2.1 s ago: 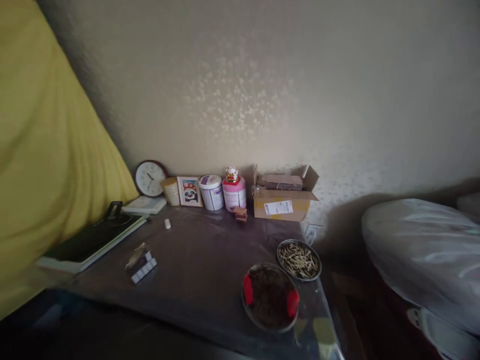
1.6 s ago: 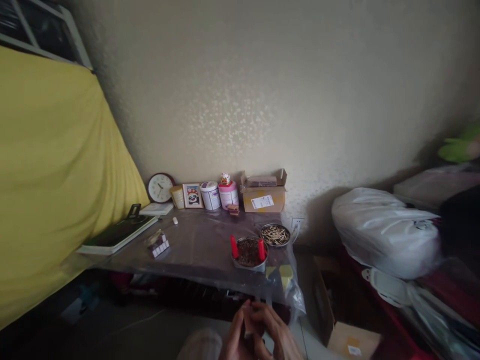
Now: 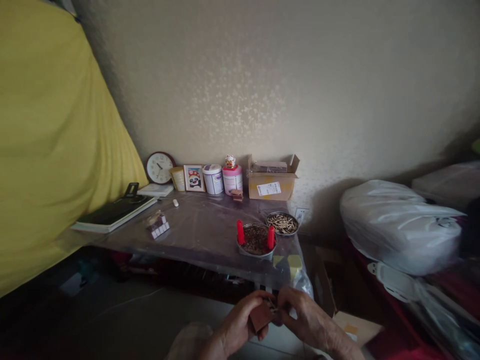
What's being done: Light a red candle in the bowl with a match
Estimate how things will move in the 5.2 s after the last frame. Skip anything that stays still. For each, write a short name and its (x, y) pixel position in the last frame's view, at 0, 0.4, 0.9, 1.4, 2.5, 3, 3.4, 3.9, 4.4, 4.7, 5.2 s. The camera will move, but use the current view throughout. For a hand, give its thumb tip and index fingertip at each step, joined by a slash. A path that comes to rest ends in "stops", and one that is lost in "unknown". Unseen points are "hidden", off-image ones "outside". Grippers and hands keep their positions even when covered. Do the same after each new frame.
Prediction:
small reddish-brown matchbox: (262, 315) (253, 301) (252, 295) (258, 287) (267, 253) (261, 258) (265, 260) (259, 256) (241, 253) (238, 251) (240, 256)
wooden match: hidden (275, 286) (271, 279) (270, 283) (278, 253) (272, 257) (274, 259) (295, 249) (297, 244) (291, 233) (284, 222)
left hand: (262, 297)/(273, 299) (251, 285)/(259, 286) (250, 280)/(254, 283) (258, 287)/(259, 276) (267, 257)/(269, 246) (259, 259)/(261, 253) (261, 261)/(264, 256) (251, 257)/(254, 253) (234, 252)/(239, 249) stops
right hand: (282, 309)/(279, 313) (282, 286)/(278, 288) (277, 284)/(274, 285) (278, 286)/(271, 287) (287, 263)/(281, 258) (282, 268)/(275, 264) (287, 271)/(279, 266) (302, 256)/(299, 255) (305, 249)/(303, 252) (300, 238)/(298, 241) (292, 222)/(291, 225)

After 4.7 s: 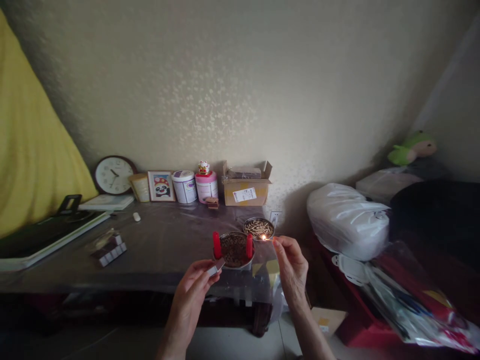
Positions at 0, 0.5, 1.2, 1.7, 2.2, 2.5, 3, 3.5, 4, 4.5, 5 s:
small reddish-brown matchbox: (215, 267) (217, 272) (215, 273) (215, 273) (215, 273) (215, 273) (215, 273) (215, 273) (214, 274) (221, 280) (225, 285)
wooden match: (269, 239) (262, 228) (258, 233) (256, 234) (254, 234) (254, 234) (254, 234) (253, 234) (264, 233) (269, 235) hidden
left hand: (208, 269)/(214, 263) (209, 271)/(216, 267) (207, 272)/(214, 268) (207, 273)/(214, 268) (206, 272)/(213, 268) (206, 273)/(213, 268) (205, 272)/(213, 268) (206, 273)/(213, 268) (207, 273)/(213, 269) (211, 278)/(218, 273) (218, 284)/(225, 279)
right hand: (277, 243)/(276, 246) (269, 228)/(268, 230) (265, 233)/(267, 234) (262, 235)/(264, 236) (260, 235)/(261, 236) (259, 236)/(261, 236) (259, 236)/(260, 236) (259, 236)/(261, 237) (269, 233)/(271, 234) (272, 235)/(274, 236) (270, 225)/(271, 224)

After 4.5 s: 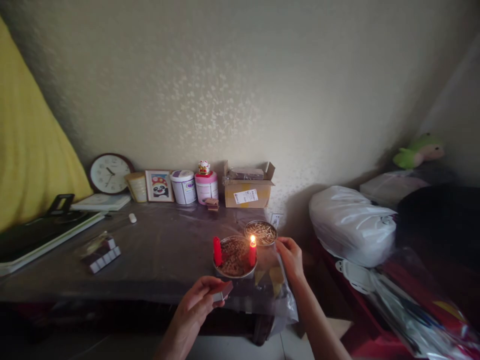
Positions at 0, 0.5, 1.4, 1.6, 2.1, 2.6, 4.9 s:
small reddish-brown matchbox: (222, 293) (227, 298) (242, 323) (243, 324) (243, 322) (243, 323) hidden
left hand: (211, 291)/(219, 284) (219, 299)/(226, 291) (241, 332)/(241, 310) stops
right hand: (276, 240)/(277, 241) (274, 230)/(274, 228) (251, 331)/(248, 322) (245, 333)/(245, 318) (244, 330)/(243, 320) (243, 331)/(243, 320) (287, 263)/(268, 276)

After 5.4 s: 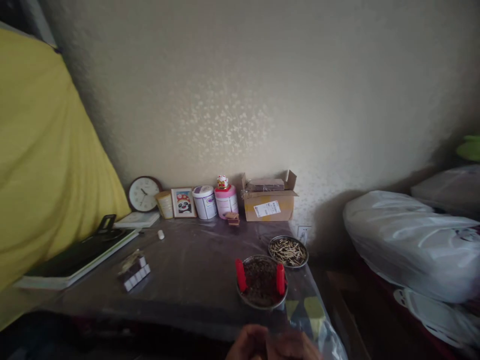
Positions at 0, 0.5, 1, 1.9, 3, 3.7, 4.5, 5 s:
small reddish-brown matchbox: hidden (272, 359) (273, 359) (279, 358) outside outside outside outside

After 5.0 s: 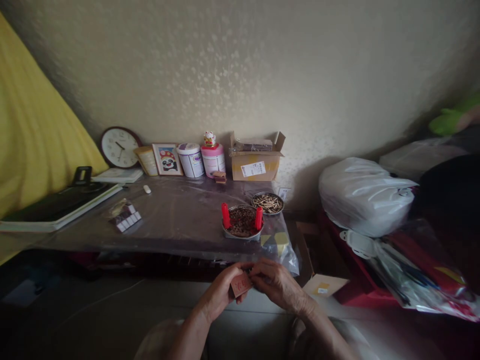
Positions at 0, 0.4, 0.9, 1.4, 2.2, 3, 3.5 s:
small reddish-brown matchbox: (241, 284) (241, 286) (241, 286) (245, 289) (242, 281) (243, 278) (240, 269)
left hand: (243, 268)/(254, 268) (245, 271)/(254, 271) (245, 271)/(255, 273) (248, 275)/(258, 277) (247, 267)/(251, 266) (246, 261)/(250, 260) (238, 254)/(242, 252)
right hand: (254, 277)/(252, 283) (255, 283)/(252, 287) (257, 283)/(255, 289) (261, 286)/(256, 288) (258, 275)/(254, 279) (256, 270)/(253, 275) (251, 269)/(252, 256)

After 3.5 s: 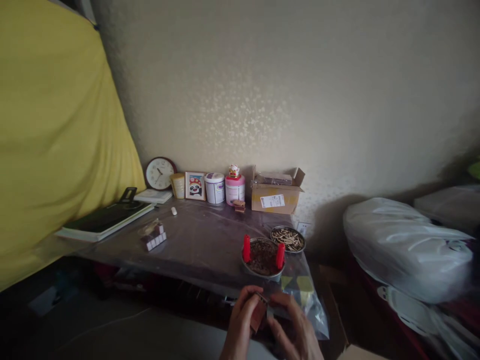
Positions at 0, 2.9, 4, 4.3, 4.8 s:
small reddish-brown matchbox: (258, 314) (270, 300) (277, 302) (264, 299) (231, 306)
wooden match: hidden hidden (289, 301) (311, 282) (318, 273)
left hand: (257, 294)/(260, 294) (267, 300)/(267, 293) (276, 301)/(276, 298) (259, 301)/(259, 299) (227, 305)/(227, 301)

